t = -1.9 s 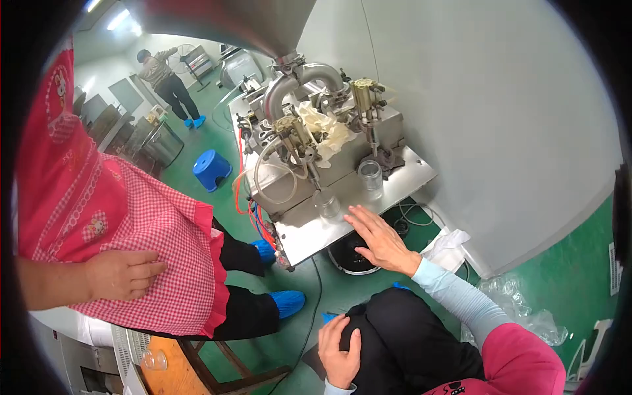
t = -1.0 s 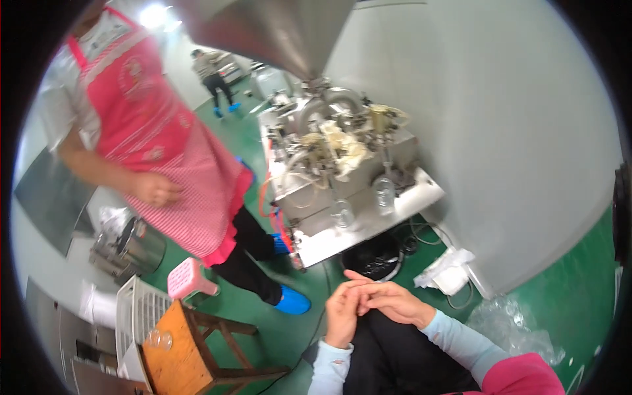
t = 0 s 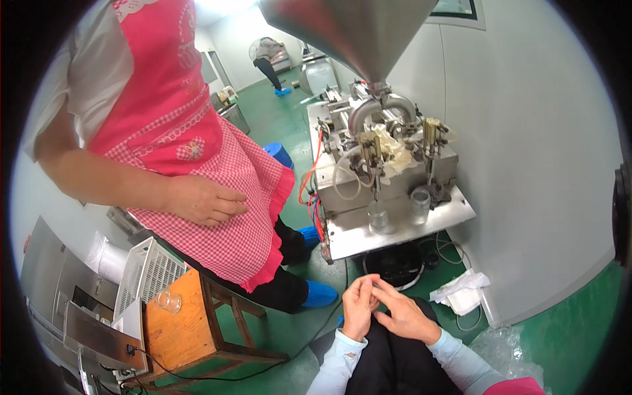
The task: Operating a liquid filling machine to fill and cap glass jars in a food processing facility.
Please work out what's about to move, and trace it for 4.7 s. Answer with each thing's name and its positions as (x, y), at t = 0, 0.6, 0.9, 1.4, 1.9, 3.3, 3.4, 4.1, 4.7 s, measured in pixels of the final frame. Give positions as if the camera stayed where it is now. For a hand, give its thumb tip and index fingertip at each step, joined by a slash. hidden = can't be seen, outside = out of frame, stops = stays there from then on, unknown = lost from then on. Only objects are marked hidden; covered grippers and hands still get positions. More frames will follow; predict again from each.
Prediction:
left hand: (370, 278)/(378, 278) (359, 277)/(370, 280) (366, 279)/(375, 276) (315, 301)/(317, 295) (345, 377)/(329, 360) unknown
right hand: (379, 317)/(369, 285) (370, 316)/(362, 287) (372, 317)/(364, 282) (411, 285)/(407, 286) (380, 311)/(374, 298) (392, 313)/(393, 311) (392, 312)/(394, 310) (388, 293)/(386, 287) (382, 300)/(381, 291)

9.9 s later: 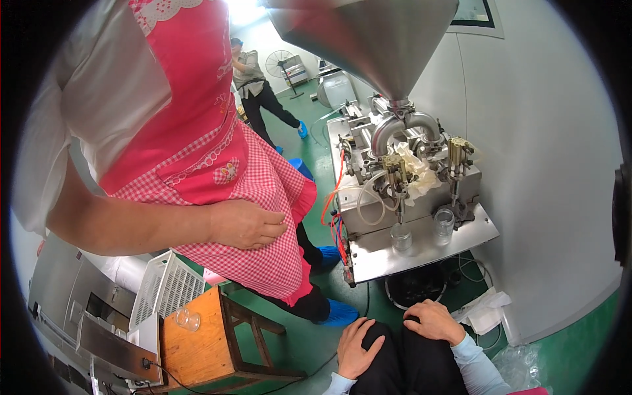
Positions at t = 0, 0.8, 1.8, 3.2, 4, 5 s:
right hand: (410, 321)/(406, 318) (412, 319)/(408, 316) (422, 316)/(420, 312) (418, 318)/(416, 314) stops

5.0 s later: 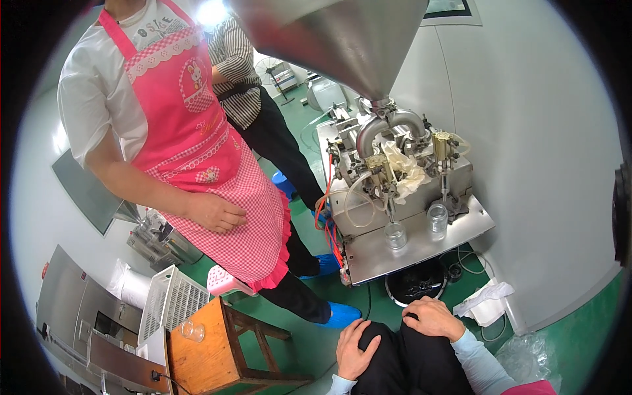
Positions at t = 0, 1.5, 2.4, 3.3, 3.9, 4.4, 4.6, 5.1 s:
right hand: (406, 320)/(405, 317) (422, 309)/(420, 306) (415, 315)/(412, 314) stops

